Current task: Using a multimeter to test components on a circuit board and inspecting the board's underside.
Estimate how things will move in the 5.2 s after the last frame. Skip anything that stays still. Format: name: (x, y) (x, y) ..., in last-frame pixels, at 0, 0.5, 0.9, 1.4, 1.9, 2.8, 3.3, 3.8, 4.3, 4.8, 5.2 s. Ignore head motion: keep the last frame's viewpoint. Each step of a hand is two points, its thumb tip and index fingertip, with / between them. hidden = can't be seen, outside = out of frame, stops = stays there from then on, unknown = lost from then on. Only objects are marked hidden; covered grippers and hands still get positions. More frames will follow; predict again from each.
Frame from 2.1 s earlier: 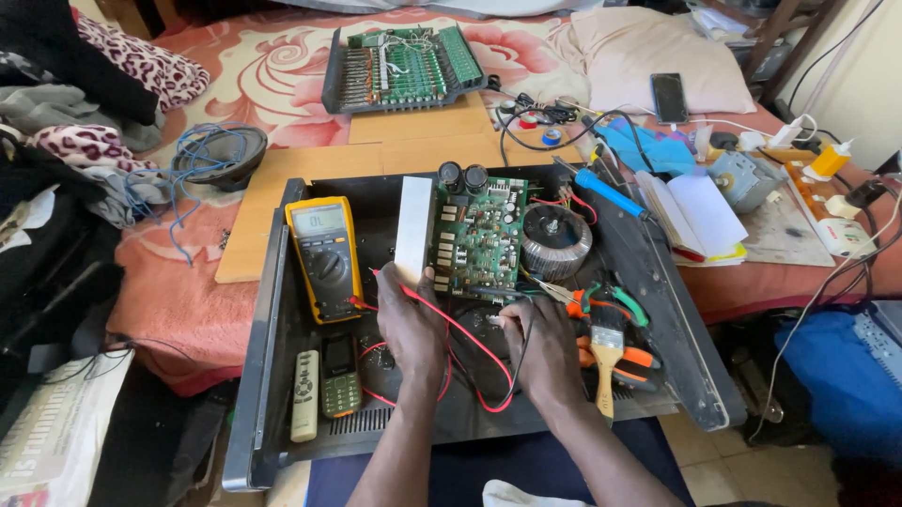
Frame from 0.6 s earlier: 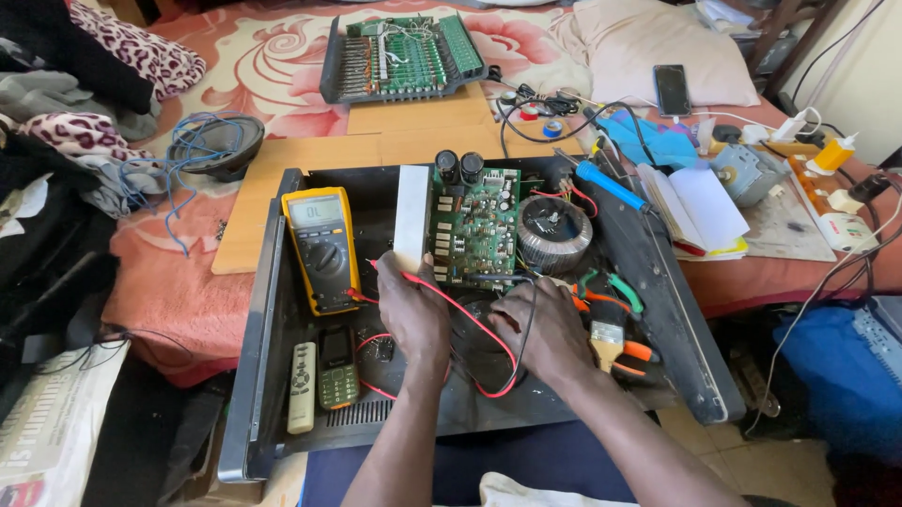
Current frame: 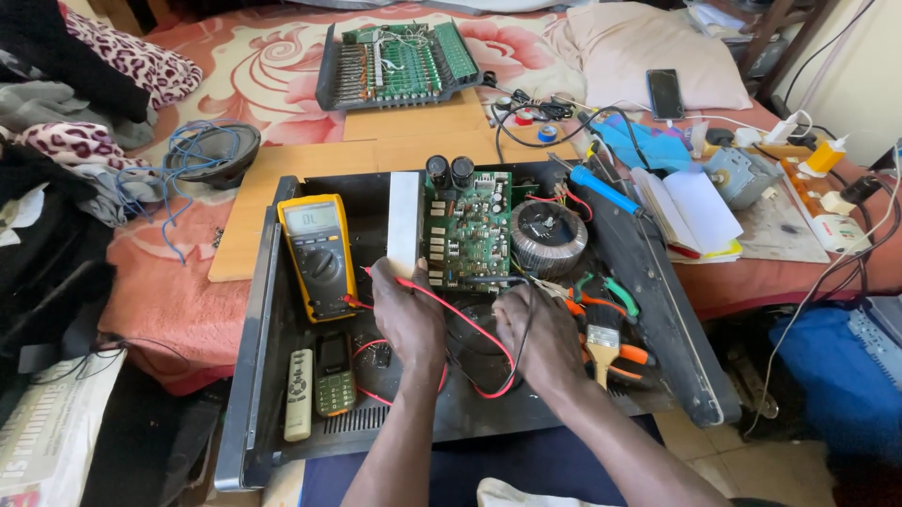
green circuit board with silver heatsink: (454, 228) (455, 231) (454, 230) (456, 232) (456, 232) (468, 241) (482, 245) (477, 246) (480, 244) (473, 241) (452, 233)
red multimeter probe: (395, 279) (396, 281) (395, 281) (396, 284) (396, 287) (398, 289) (411, 278) (428, 290) (414, 265) (399, 279) (390, 291)
black multimeter probe: (493, 280) (489, 280) (489, 280) (490, 288) (522, 304) (572, 311) (559, 310) (545, 317) (541, 316) (533, 315) (515, 314)
left hand: (418, 264)/(393, 263) (419, 265)/(393, 263) (419, 265)/(393, 263) (420, 267)/(394, 265) (419, 268)/(392, 267) (423, 272)/(400, 273) (444, 267)/(416, 262) (452, 288)/(443, 274) (453, 265)/(411, 251) (437, 264)/(410, 266) (426, 265)/(399, 275)
right hand: (494, 321)/(500, 319) (567, 236)/(567, 231) (556, 242)/(556, 237) (503, 313)/(494, 284) (497, 294)/(514, 302) (555, 288)/(552, 288) (537, 291)/(535, 289) (526, 293)/(531, 290) (524, 295)/(529, 294) (514, 294)/(515, 287) (501, 301)/(495, 287)

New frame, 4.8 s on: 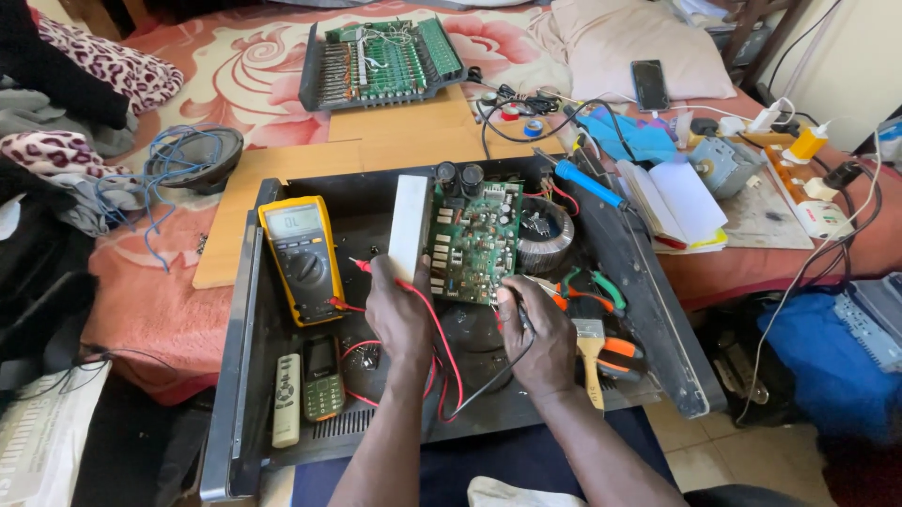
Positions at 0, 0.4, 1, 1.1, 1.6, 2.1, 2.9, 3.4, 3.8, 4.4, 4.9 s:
green circuit board with silver heatsink: (459, 237) (438, 229) (442, 235) (446, 236) (459, 238) (458, 237) (452, 235) (452, 233) (452, 233) (457, 236) (476, 250)
black multimeter probe: (521, 310) (503, 309) (526, 305) (531, 301) (536, 300) (523, 322) (524, 351) (597, 345) (599, 312) (551, 301) (541, 306)
red-handled screwdriver: (499, 320) (499, 320) (499, 320) (499, 320) (499, 320) (499, 323) (508, 333) (572, 334) (599, 292) (619, 315) (619, 315)
left hand: (424, 261)/(397, 264) (413, 263)/(386, 273) (406, 268)/(387, 277) (408, 270)/(388, 276) (418, 271)/(395, 272) (414, 265)/(395, 269) (407, 262)/(390, 284) (409, 262)/(389, 281) (410, 259)/(391, 269) (411, 264)/(392, 272) (428, 269)/(406, 271)
right hand: (502, 289)/(502, 282) (489, 297)/(482, 283) (516, 293)/(507, 278) (527, 292)/(515, 274) (507, 299)/(516, 283) (502, 323)/(513, 312) (524, 355)/(519, 339) (562, 361)/(592, 347) (599, 306)/(602, 299) (539, 280)/(547, 251) (525, 295)/(528, 269)

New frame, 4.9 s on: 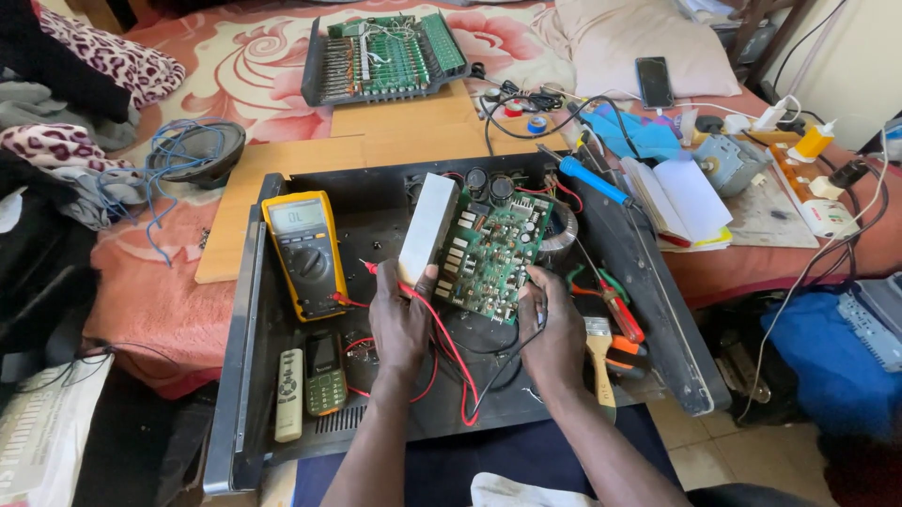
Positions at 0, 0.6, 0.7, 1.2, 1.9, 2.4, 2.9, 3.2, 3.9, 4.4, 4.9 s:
red multimeter probe: (393, 280) (384, 291) (404, 312) (483, 308) (488, 305) (488, 305) (486, 300) (481, 297) (490, 305) (493, 315) (493, 315)
wooden-handled paintbrush: (598, 346) (598, 346) (598, 346) (598, 346) (598, 346) (598, 346) (598, 346) (598, 346) (618, 354) stops
left hand: (430, 266)/(407, 267) (395, 266)/(375, 243) (401, 285)/(388, 250) (500, 300)/(497, 288) (500, 305)/(498, 293) (501, 302)/(499, 292) (498, 301)/(491, 290) (492, 298)/(485, 294) (497, 304)/(489, 306) (497, 307)/(495, 298) (497, 307)/(495, 295)
right hand: (527, 292)/(530, 266) (523, 301)/(530, 273) (523, 301)/(530, 273) (526, 306)/(520, 279) (529, 287)/(535, 267) (530, 293)/(538, 276) (529, 293)/(535, 279) (525, 292)/(532, 278) (521, 287)/(520, 276) stops

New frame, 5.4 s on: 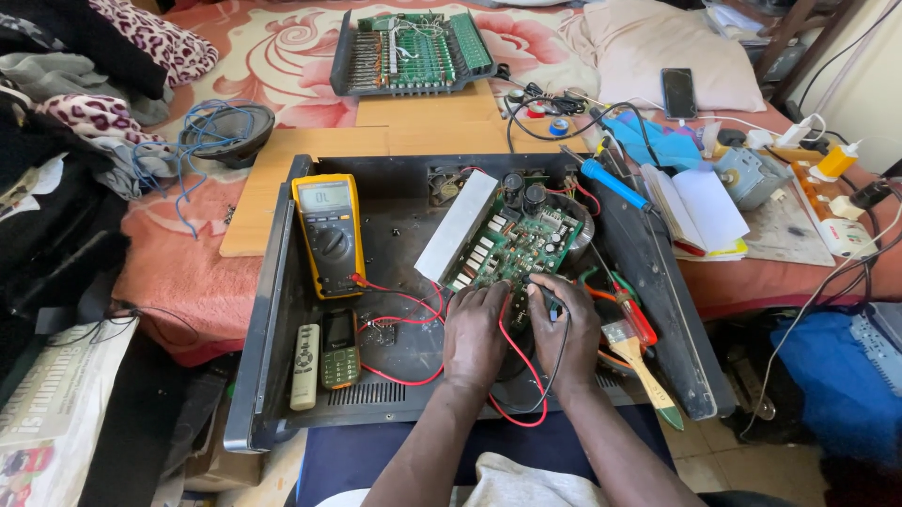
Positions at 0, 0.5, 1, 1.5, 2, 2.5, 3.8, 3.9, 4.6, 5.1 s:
red multimeter probe: (506, 304) (503, 297) (503, 296) (504, 299) (505, 300) (506, 298) (501, 288) stops

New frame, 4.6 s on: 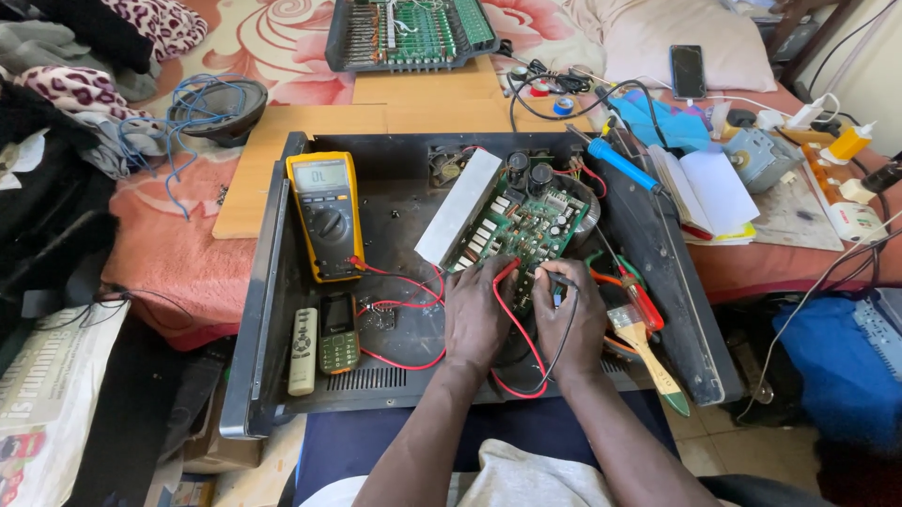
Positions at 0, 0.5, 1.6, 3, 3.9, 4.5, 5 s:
red multimeter probe: (506, 272) (507, 272) (507, 273) (499, 270) (454, 275) (451, 251) (454, 277)
black multimeter probe: (561, 279) (561, 279) (560, 279) (560, 278) (480, 280) stops
left hand: (516, 272)/(512, 260) (517, 273)/(513, 262) (516, 275)/(514, 263) (509, 272)/(507, 254) (461, 272)/(461, 255) (428, 264)/(448, 239) (471, 215)/(451, 199)
right hand: (540, 265)/(547, 260) (540, 266)/(547, 262) (540, 266)/(546, 260) (540, 268)/(551, 261) (551, 273)/(568, 251) stops

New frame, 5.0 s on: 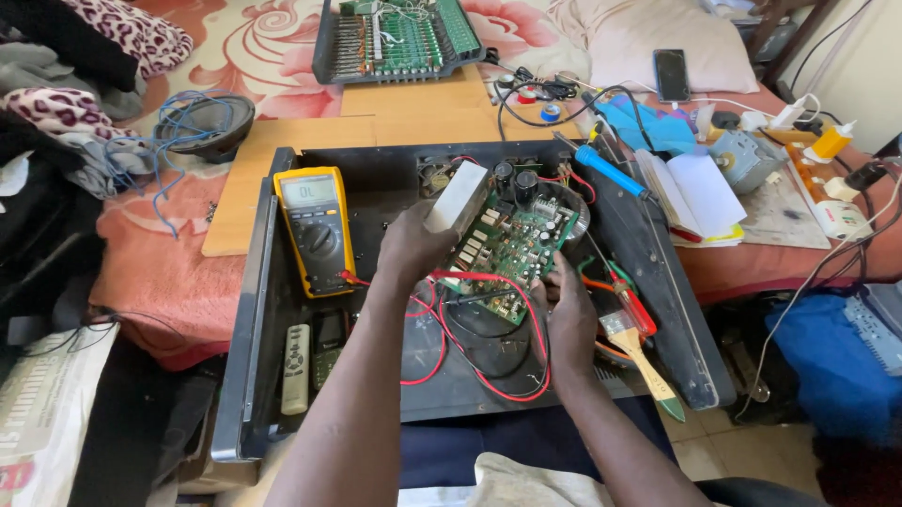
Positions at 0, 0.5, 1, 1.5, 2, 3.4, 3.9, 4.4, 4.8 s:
green circuit board with silver heatsink: (502, 237) (506, 227) (489, 225) (469, 224) (490, 216) stops
left hand: (462, 226)/(442, 210) (461, 254)/(433, 229) (447, 254)/(417, 231) (422, 249)/(393, 231) (449, 253)/(415, 225) (459, 259)/(420, 226) (468, 266)/(427, 228) (461, 263)/(421, 226) (461, 263)/(421, 226)
right hand: (539, 282)/(559, 251) (553, 280)/(576, 240) (546, 272)/(566, 229) (527, 268)/(544, 226) (499, 236)/(565, 205) (511, 229)/(559, 207) (515, 233)/(554, 207) (498, 243)/(488, 226) (484, 262)/(491, 228)

